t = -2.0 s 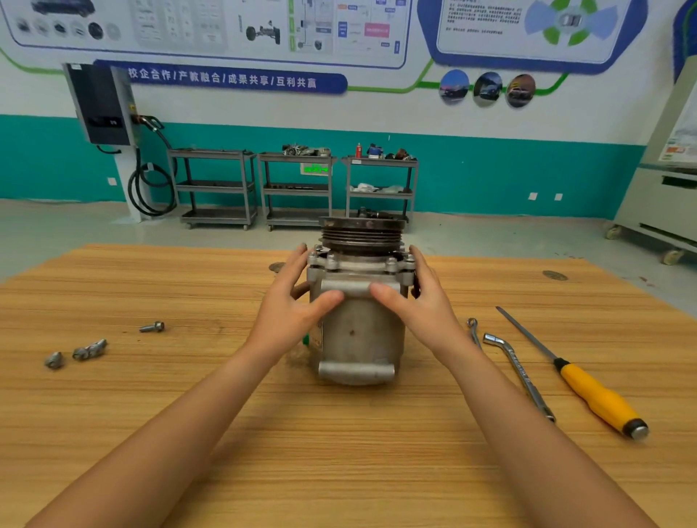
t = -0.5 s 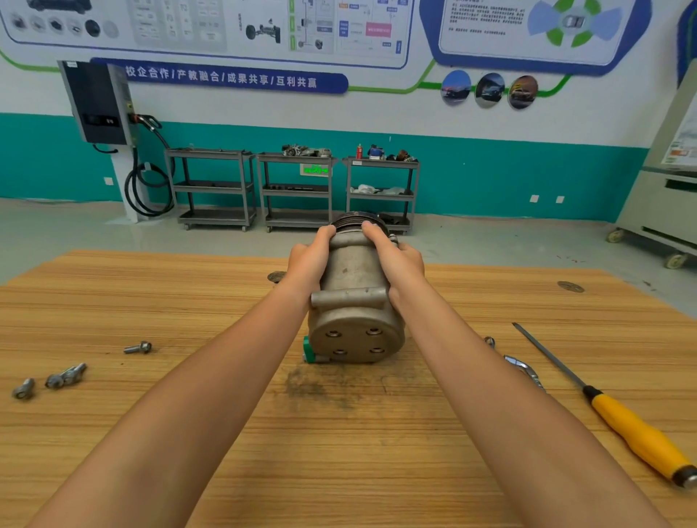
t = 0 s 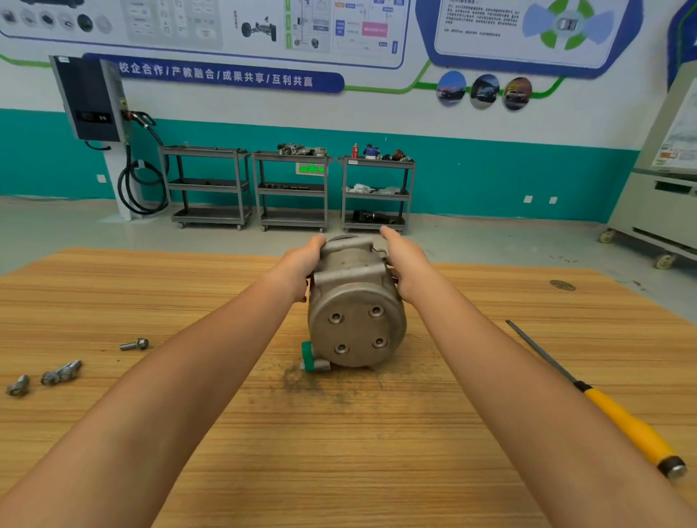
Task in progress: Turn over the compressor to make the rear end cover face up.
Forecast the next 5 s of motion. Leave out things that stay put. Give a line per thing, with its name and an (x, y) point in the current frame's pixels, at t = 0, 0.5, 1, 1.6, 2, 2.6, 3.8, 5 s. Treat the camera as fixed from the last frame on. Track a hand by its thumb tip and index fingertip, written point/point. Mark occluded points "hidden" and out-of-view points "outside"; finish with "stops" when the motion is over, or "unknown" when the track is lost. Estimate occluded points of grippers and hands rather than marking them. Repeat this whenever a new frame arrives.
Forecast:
metal compressor with pulley: (355, 303) (362, 294) (362, 305) (342, 336) (353, 329) (342, 331) (370, 328) (337, 295)
left hand: (325, 234)/(323, 255) (323, 304)/(325, 317) (322, 305)/(310, 333) (309, 217)/(265, 264) (324, 216)/(309, 243) (303, 221)/(291, 250) (329, 217)/(330, 242) (343, 216)/(327, 209)
right hand: (375, 226)/(376, 245) (378, 240)/(383, 246) (367, 250)/(388, 276) (405, 240)/(416, 286) (417, 259)/(435, 308) (411, 255)/(421, 300) (456, 243)/(447, 250) (346, 322)/(373, 303)

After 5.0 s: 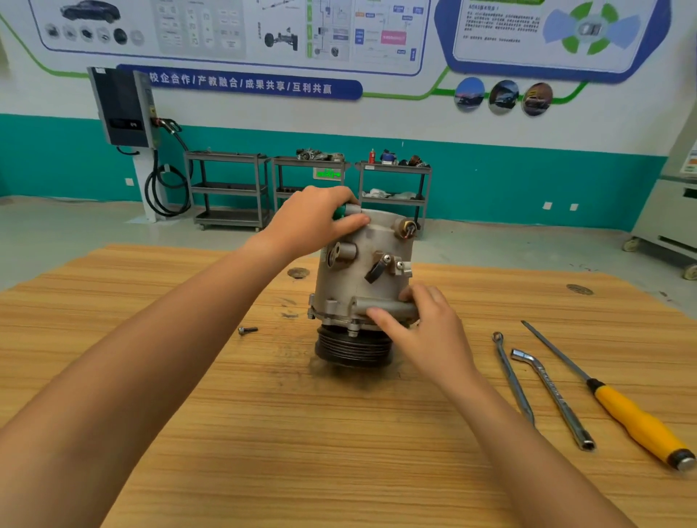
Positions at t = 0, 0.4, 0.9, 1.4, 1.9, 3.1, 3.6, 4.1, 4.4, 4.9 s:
metal compressor with pulley: (363, 285) (375, 271) (362, 280) (362, 308) (365, 312) (363, 299) (364, 299) (363, 311) (368, 313) (370, 314)
small dark steel bolt: (247, 330) (247, 330) (247, 330) (247, 330) hidden (337, 337) (333, 323) stops
left hand: (368, 215)/(353, 209) (366, 202)/(345, 206) (325, 223)/(312, 237) (307, 239)/(311, 245) (258, 337)/(264, 334) (340, 327)/(338, 330) (332, 329)/(329, 322) (343, 328)/(339, 336) stops
right hand: (370, 310)/(394, 296) (372, 264)/(402, 258) (345, 255)/(373, 248) (343, 277)/(377, 262) (413, 331)/(413, 328) (338, 349)/(349, 347) (339, 330)/(357, 334) (375, 361)/(387, 347) (522, 383)/(525, 385) (552, 394)/(567, 411)

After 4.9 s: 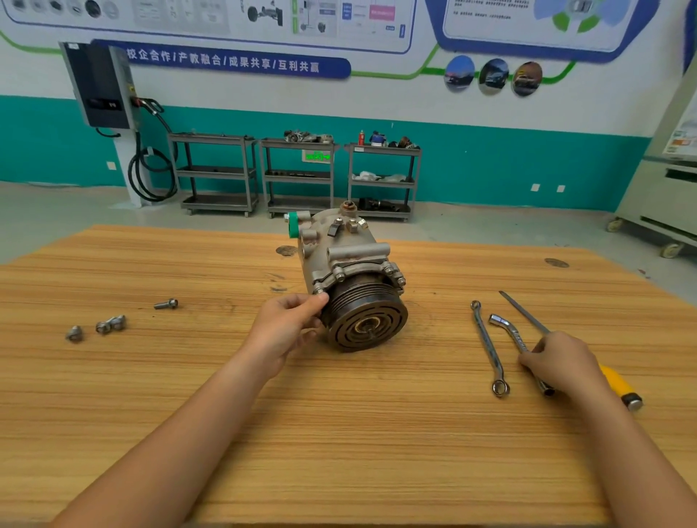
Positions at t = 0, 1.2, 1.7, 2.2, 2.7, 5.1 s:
L-shaped socket wrench: (522, 348) (351, 352) (334, 358) (307, 352) (288, 331) (314, 333)
left hand: (326, 294)/(323, 302) (316, 299)/(322, 299) (306, 300)/(318, 307) (273, 348)/(318, 374) (265, 356)/(288, 363) (332, 382)/(345, 403)
right hand: (522, 353)/(534, 368) (319, 325)/(313, 307) (303, 315)/(300, 314) (293, 310)/(291, 322) (333, 200)/(355, 179) (307, 309)/(285, 302)

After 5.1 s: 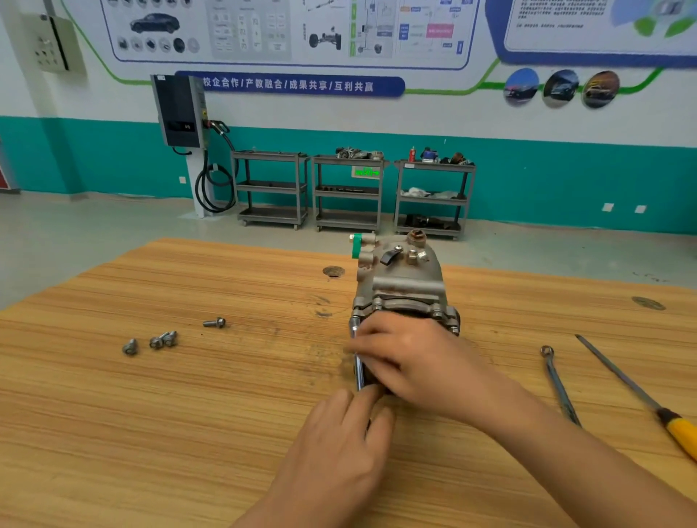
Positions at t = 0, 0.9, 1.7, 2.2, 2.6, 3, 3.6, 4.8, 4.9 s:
metal compressor with pulley: (403, 294) (403, 294) (403, 294) (403, 294) (403, 294) (403, 294) (403, 294) (395, 315) (395, 316)
L-shaped socket wrench: (359, 368) (334, 373) (329, 364) (321, 361) (309, 363) (300, 369) (288, 369) (337, 363) (337, 364)
left hand: (381, 441)/(393, 465) (303, 423)/(327, 447) (324, 436)/(321, 423) (285, 422)/(293, 392) (279, 392)/(292, 385) (279, 400)/(303, 395) (268, 392)/(274, 364) (338, 389)/(344, 407) (333, 390)/(335, 405)
right hand: (356, 353)/(333, 341) (353, 447)/(325, 417) (340, 440)/(325, 418) (317, 393)/(307, 390) (305, 403)/(306, 400) (311, 393)/(305, 391) (300, 351)/(294, 353) (364, 269)/(355, 269) (362, 271)/(354, 269)

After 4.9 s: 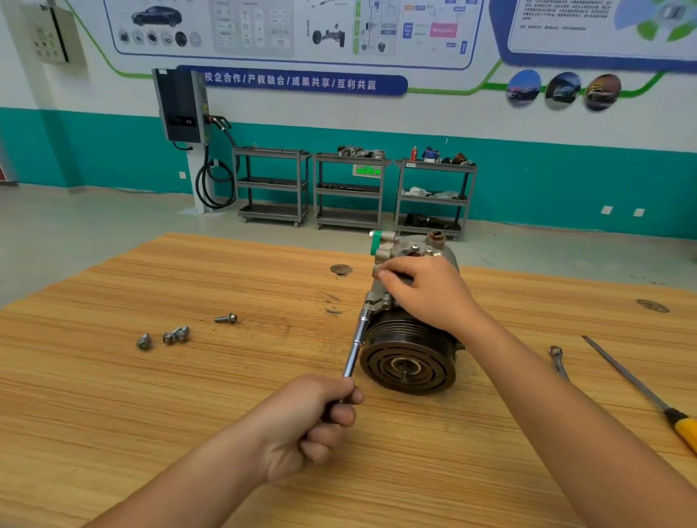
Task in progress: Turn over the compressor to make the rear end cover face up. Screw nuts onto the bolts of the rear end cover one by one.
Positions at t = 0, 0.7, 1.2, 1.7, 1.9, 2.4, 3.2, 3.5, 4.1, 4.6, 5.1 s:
metal compressor with pulley: (412, 314) (417, 314) (414, 318) (416, 316) (416, 314) (416, 312) (416, 312) (419, 312) (447, 326) (412, 338) (408, 357)
L-shaped socket wrench: (353, 359) (361, 367) (344, 349) (349, 392) (335, 379) (585, 379) (595, 393) stops
silver hex bolt: (144, 342) (144, 342) (144, 342) (144, 342) (144, 342) (144, 342) (144, 342) (144, 342) (144, 342) (144, 342) (187, 304)
left hand: (351, 385)/(354, 400) (350, 368)/(380, 362) (332, 360)/(337, 351) (347, 369)/(364, 391) (348, 379)/(363, 420) (546, 421)/(546, 402) (377, 249)/(373, 274) (399, 244)/(412, 266) (413, 315)/(397, 231) (347, 296)/(368, 295) (206, 317)/(212, 302)
right hand: (378, 268)/(369, 266) (380, 268)/(370, 268) (373, 271)/(365, 271) (385, 271)/(375, 268) (392, 268)/(381, 265) (577, 326)/(569, 355) (470, 256)/(467, 285) (434, 236)/(420, 275) (491, 281)/(486, 246) (409, 349)/(483, 273) (436, 290)/(447, 244)

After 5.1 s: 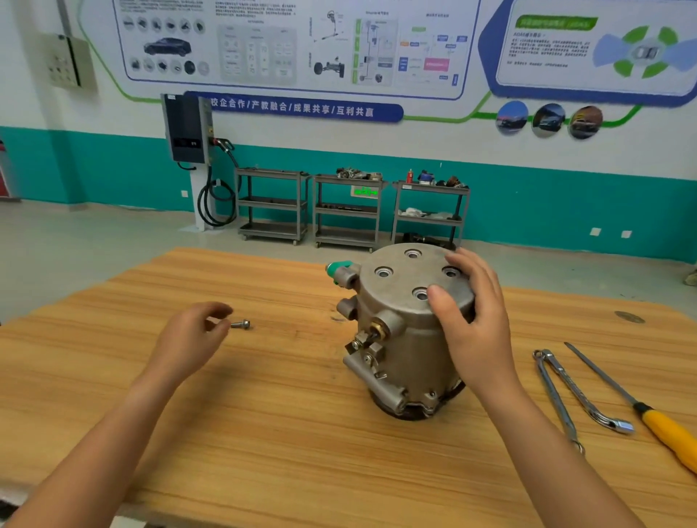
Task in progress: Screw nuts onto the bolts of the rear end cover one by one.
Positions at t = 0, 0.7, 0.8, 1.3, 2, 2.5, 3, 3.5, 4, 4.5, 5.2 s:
metal compressor with pulley: (408, 330) (425, 325) (429, 323) (442, 321) (430, 323) (432, 320) (436, 317) (438, 319) (446, 320) (439, 320) (425, 319)
silver hex bolt: (218, 304) (333, 211) (405, 240) (405, 264) (396, 266) stops
silver hex bolt: (193, 339) (193, 339) (193, 339) (193, 339) (193, 339) (188, 340) (180, 341) (378, 213) (441, 249) (433, 250) (425, 248)
left hand: (227, 320)/(232, 306) (322, 218)/(331, 201) (406, 226)/(426, 217) (411, 247)/(431, 243) (229, 290)/(231, 279) (179, 337)/(185, 337) (166, 352)/(170, 344) (360, 196)/(374, 187) (443, 236)/(454, 229) (430, 237)/(446, 233) (242, 319)/(243, 310)
right hand: (429, 288)/(438, 253) (448, 304)/(455, 265) (445, 303)/(455, 263) (450, 302)/(466, 260) (442, 305)/(454, 263) stops

